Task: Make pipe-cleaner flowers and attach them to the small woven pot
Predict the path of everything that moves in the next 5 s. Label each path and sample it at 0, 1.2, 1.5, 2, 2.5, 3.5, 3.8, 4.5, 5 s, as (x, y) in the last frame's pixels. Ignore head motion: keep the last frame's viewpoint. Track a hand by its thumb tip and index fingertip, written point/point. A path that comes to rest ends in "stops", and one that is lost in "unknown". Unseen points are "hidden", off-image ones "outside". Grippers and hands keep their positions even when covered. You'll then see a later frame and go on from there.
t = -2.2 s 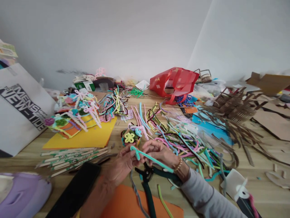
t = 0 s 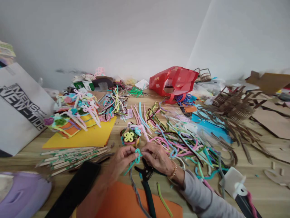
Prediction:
left hand: (141, 155)/(137, 159) (140, 153)/(137, 156) (141, 154)/(138, 157) (141, 154)/(138, 157) (140, 155)/(141, 159) (144, 155)/(142, 158) (146, 156)/(142, 161) (142, 154)/(141, 155) (140, 151)/(139, 152)
right hand: (143, 153)/(142, 156) (142, 154)/(142, 153) (142, 153)/(143, 155) (142, 151)/(142, 153) (142, 151)/(143, 155) (142, 153)/(143, 155) (142, 153)/(143, 155) (141, 156)/(142, 155) (141, 159)/(142, 159)

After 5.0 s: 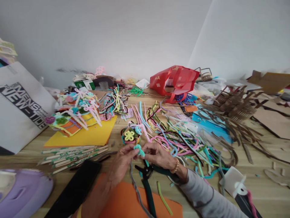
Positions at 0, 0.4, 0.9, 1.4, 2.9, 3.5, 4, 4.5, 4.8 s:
left hand: (140, 150)/(139, 151) (139, 150)/(137, 147) (142, 153)/(142, 155) (139, 157)/(145, 157) (141, 152)/(140, 154) (143, 152)/(140, 155) (140, 155)/(145, 156) (141, 154)/(142, 158) (144, 153)/(142, 154)
right hand: (141, 158)/(142, 158) (149, 152)/(145, 154) (147, 149)/(146, 148) (145, 151)/(143, 154) (143, 151)/(143, 152) (142, 151)/(142, 153) (143, 150)/(144, 153) stops

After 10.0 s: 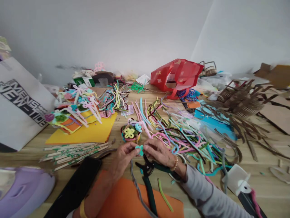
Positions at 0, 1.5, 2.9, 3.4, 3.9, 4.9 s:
right hand: (144, 148)/(144, 152) (142, 150)/(143, 151) (145, 146)/(146, 154) (144, 151)/(145, 153) (144, 151)/(145, 156) (145, 154)/(147, 157)

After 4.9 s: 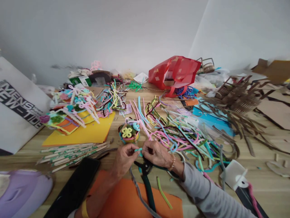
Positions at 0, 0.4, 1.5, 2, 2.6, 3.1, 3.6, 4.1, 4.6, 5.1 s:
right hand: (143, 153)/(145, 155) (142, 152)/(142, 151) (141, 151)/(139, 155) (141, 152)/(144, 155) (141, 150)/(143, 153) (142, 149)/(143, 152) (142, 153)/(145, 156) (142, 150)/(144, 153) (142, 153)/(144, 154) (141, 154)/(139, 151)

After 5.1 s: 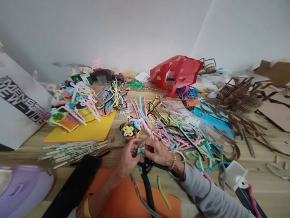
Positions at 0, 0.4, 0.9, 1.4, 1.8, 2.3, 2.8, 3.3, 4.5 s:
left hand: (142, 154)/(141, 143) (142, 150)/(140, 154) (142, 150)/(140, 152) (141, 152)/(138, 157) (141, 153)/(136, 158) (142, 151)/(141, 151) (142, 150)/(141, 150) (140, 149)/(140, 154) (139, 146)/(140, 149)
right hand: (142, 152)/(140, 150) (143, 147)/(143, 147) (142, 149)/(143, 148) (144, 151)/(143, 150) (145, 151)/(143, 153) (142, 145)/(143, 148) (142, 146)/(143, 146) (141, 149)/(144, 149) (140, 151)/(143, 147)

